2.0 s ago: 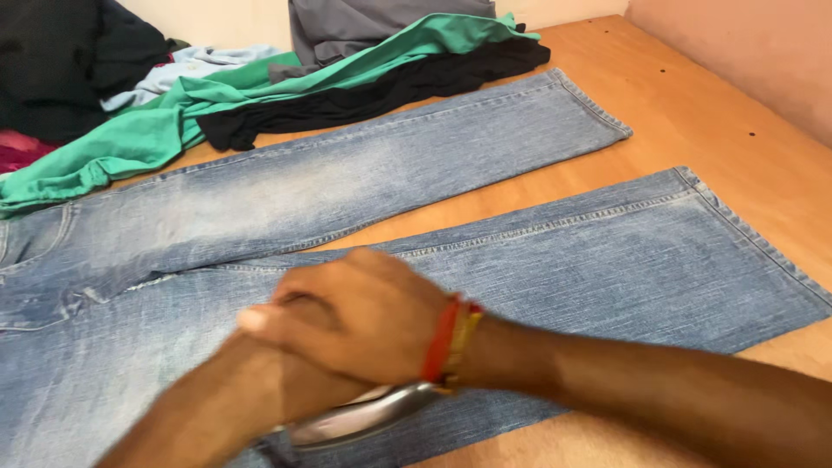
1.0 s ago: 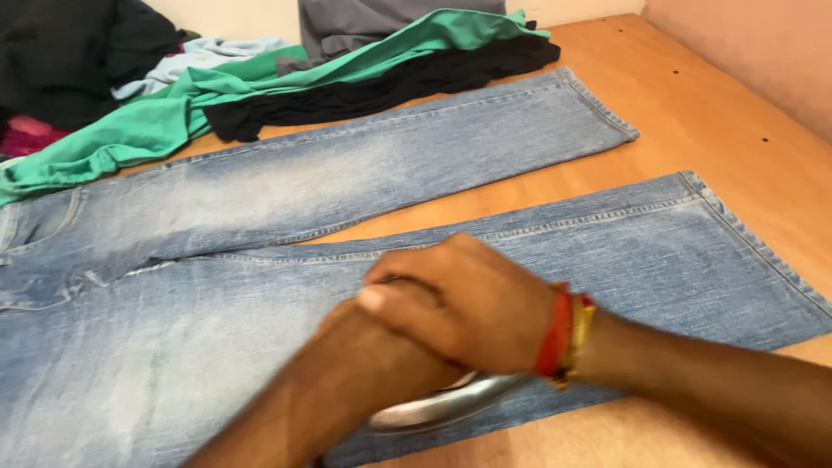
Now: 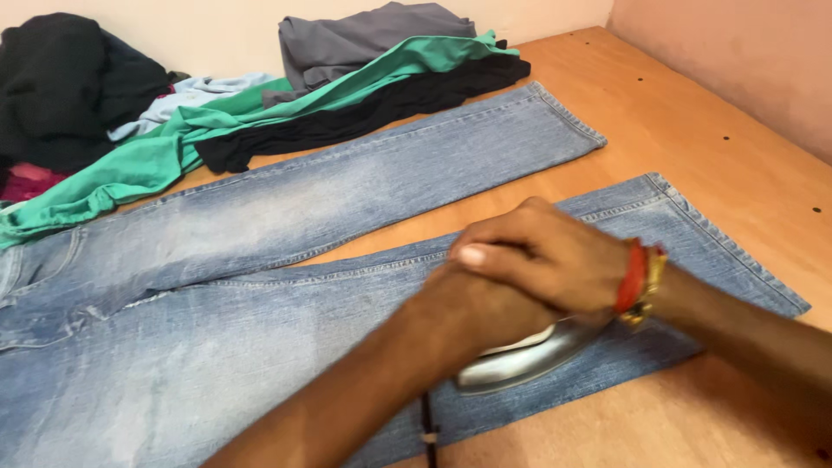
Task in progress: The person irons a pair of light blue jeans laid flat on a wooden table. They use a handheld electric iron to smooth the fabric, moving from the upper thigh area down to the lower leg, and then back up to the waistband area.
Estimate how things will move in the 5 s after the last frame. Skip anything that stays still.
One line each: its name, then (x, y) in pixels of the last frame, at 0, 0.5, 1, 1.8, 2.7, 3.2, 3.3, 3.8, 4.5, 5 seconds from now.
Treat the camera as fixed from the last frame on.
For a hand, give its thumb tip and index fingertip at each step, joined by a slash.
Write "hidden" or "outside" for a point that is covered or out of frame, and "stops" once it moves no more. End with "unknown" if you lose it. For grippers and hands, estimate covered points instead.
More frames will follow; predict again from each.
cream and silver electric iron: (520, 341) (290, 404) (198, 433) (521, 313) (266, 411) (308, 377) (363, 352) (557, 268) (276, 397) (314, 397)
left hand: (573, 303)/(553, 297) (317, 367)/(315, 362) (222, 389)/(217, 384) (567, 277)/(537, 270) (304, 384)/(301, 378) (339, 347)/(330, 336) (395, 325)/(390, 307) (600, 231)/(579, 223) (303, 366)/(304, 360) (323, 389)/(331, 366)
right hand: (465, 253)/(450, 262) (183, 332)/(233, 332) (62, 364)/(138, 372) (538, 137)/(539, 186) (586, 151)/(596, 194) (573, 156)/(583, 204) (572, 156)/(583, 205) (591, 146)/(583, 192) (587, 152)/(581, 196) (577, 158)/(573, 204)

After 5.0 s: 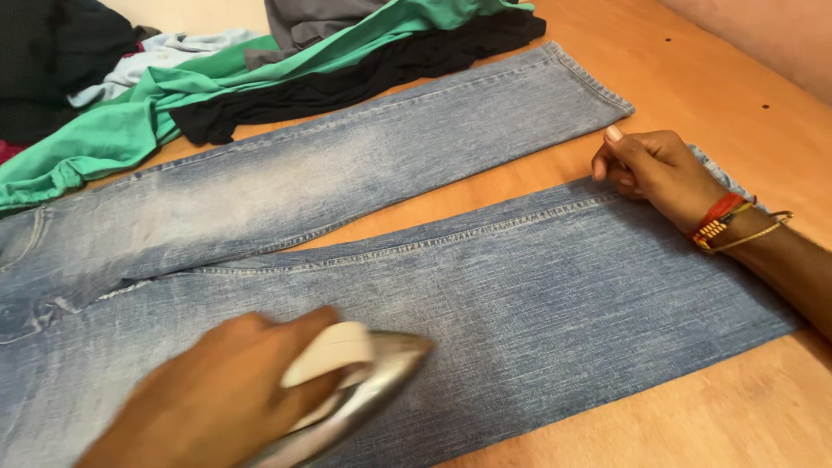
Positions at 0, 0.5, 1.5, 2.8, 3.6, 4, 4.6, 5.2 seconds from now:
cream and silver electric iron: (318, 396) (564, 323) (270, 402) (593, 267) (202, 409) (390, 361) (596, 242) (240, 410)
left hand: (328, 389)/(335, 361) (611, 295)/(585, 285) (282, 390)/(288, 365) (664, 237)/(620, 221) (242, 366)/(226, 367) (446, 327)/(420, 301) (696, 207)/(627, 191) (283, 388)/(272, 375)
right hand: (610, 130)/(600, 182) (607, 135)/(596, 188) (599, 146)/(597, 187) (623, 125)/(613, 167) (605, 144)/(598, 182) (599, 147)/(594, 186) (621, 131)/(606, 168) (616, 137)/(603, 174)

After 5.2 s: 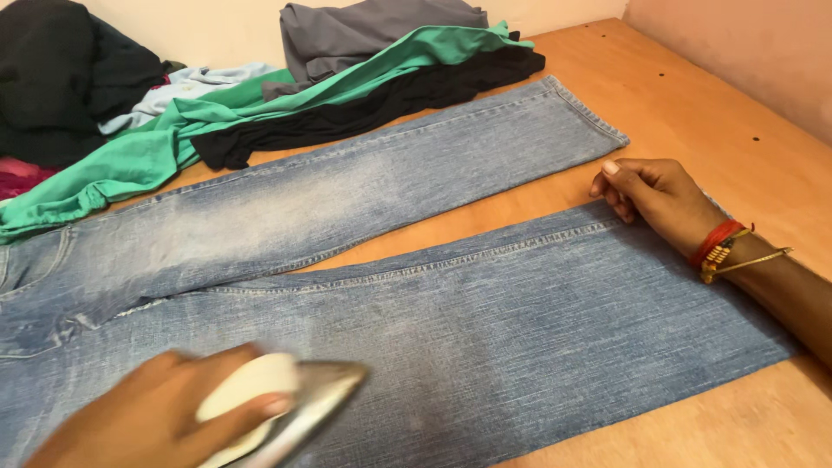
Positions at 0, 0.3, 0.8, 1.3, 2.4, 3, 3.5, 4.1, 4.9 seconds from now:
cream and silver electric iron: (250, 423) (245, 426) (509, 335) (609, 264) (246, 407) (572, 307) (608, 267) (470, 313) (312, 342)
left hand: (291, 401)/(280, 390) (274, 420)/(269, 400) (585, 310)/(528, 291) (709, 235)/(640, 233) (286, 381)/(269, 371) (659, 266)/(592, 258) (645, 135)/(621, 154) (122, 291)/(117, 292) (125, 287)/(122, 288)
right hand: (610, 166)/(600, 200) (607, 168)/(597, 200) (606, 169)/(595, 200) (611, 168)/(602, 198) (593, 188)/(589, 213) (615, 156)/(595, 194) (678, 135)/(641, 155) (447, 302)/(464, 260) (280, 338)/(325, 287)

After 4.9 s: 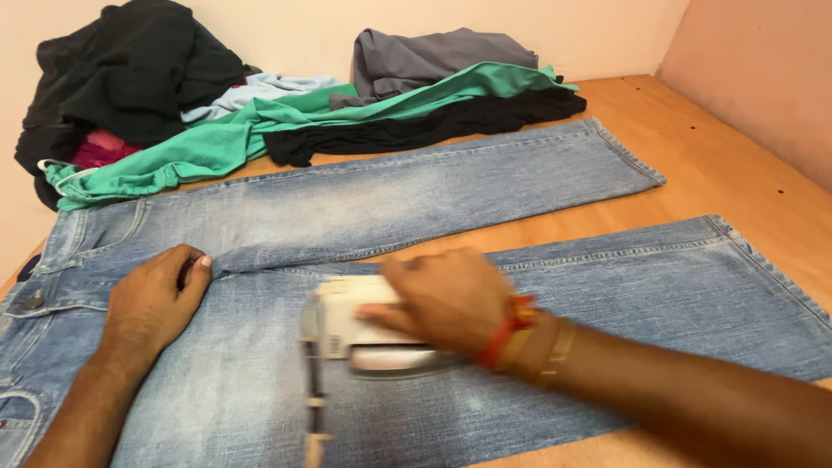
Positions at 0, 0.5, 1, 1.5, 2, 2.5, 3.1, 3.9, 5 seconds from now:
cream and silver electric iron: (390, 325) (667, 300) (514, 335) (284, 315) (499, 319) (672, 296) (410, 327) (528, 366) (399, 394)
left hand: (206, 264)/(200, 265) (211, 270)/(208, 261) (231, 278)/(221, 260) (205, 254)/(221, 260) (216, 267)/(217, 263) (220, 269)/(222, 264) stops
right hand: (364, 317)/(401, 279) (666, 290)/(679, 266) (504, 330)/(523, 293) (239, 305)/(295, 281) (485, 313)/(510, 274) (682, 284)/(687, 262) (386, 321)/(431, 290) (520, 355)/(544, 316) (398, 396)/(430, 352)

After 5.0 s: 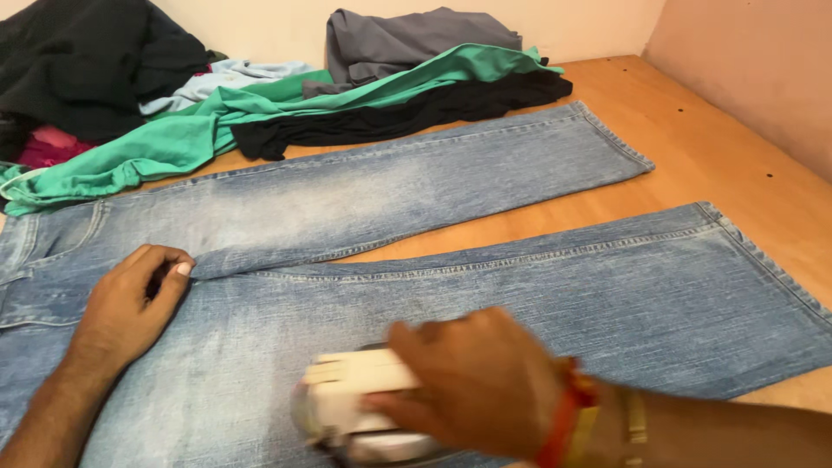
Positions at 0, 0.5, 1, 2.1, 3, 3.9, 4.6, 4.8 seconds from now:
cream and silver electric iron: (377, 406) (294, 423) (673, 332) (217, 344) (636, 254) (338, 273) (551, 253) (607, 239)
left hand: (187, 268)/(183, 264) (181, 271)/(180, 266) (181, 271)/(180, 269) (171, 263)/(179, 266) (181, 277)/(177, 275) stops
right hand: (376, 408)/(410, 358) (291, 436)/(344, 384) (677, 322)/(685, 295) (173, 344)/(239, 308) (624, 252)/(656, 223) (307, 263)/(359, 236) (538, 243)/(560, 216) (601, 232)/(614, 201)

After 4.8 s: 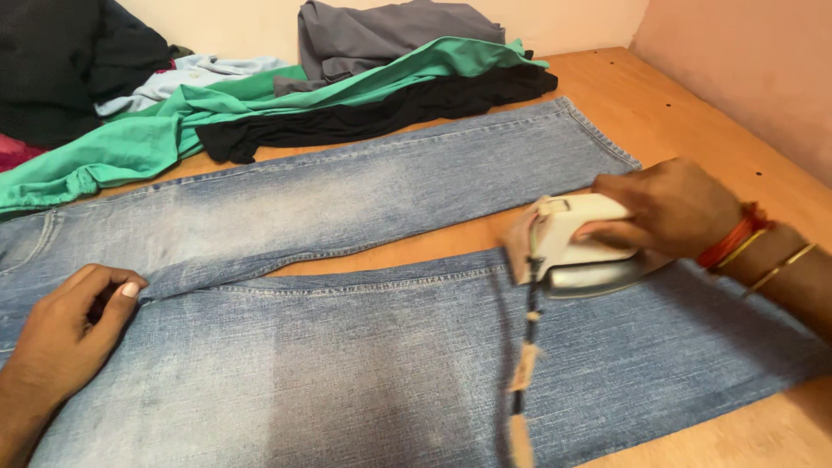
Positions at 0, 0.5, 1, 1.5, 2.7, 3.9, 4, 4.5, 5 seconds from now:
cream and silver electric iron: (588, 244) (566, 252) (356, 275) (429, 256) (231, 425) (648, 357) (625, 368) (236, 435) (268, 448)
right hand: (580, 237)/(595, 203) (559, 241)/(579, 219) (326, 266)/(376, 234) (404, 248)/(441, 217) (223, 429)/(276, 356) (661, 351)/(660, 314) (637, 363)/(644, 324) (219, 440)/(289, 385) (272, 454)/(327, 394)

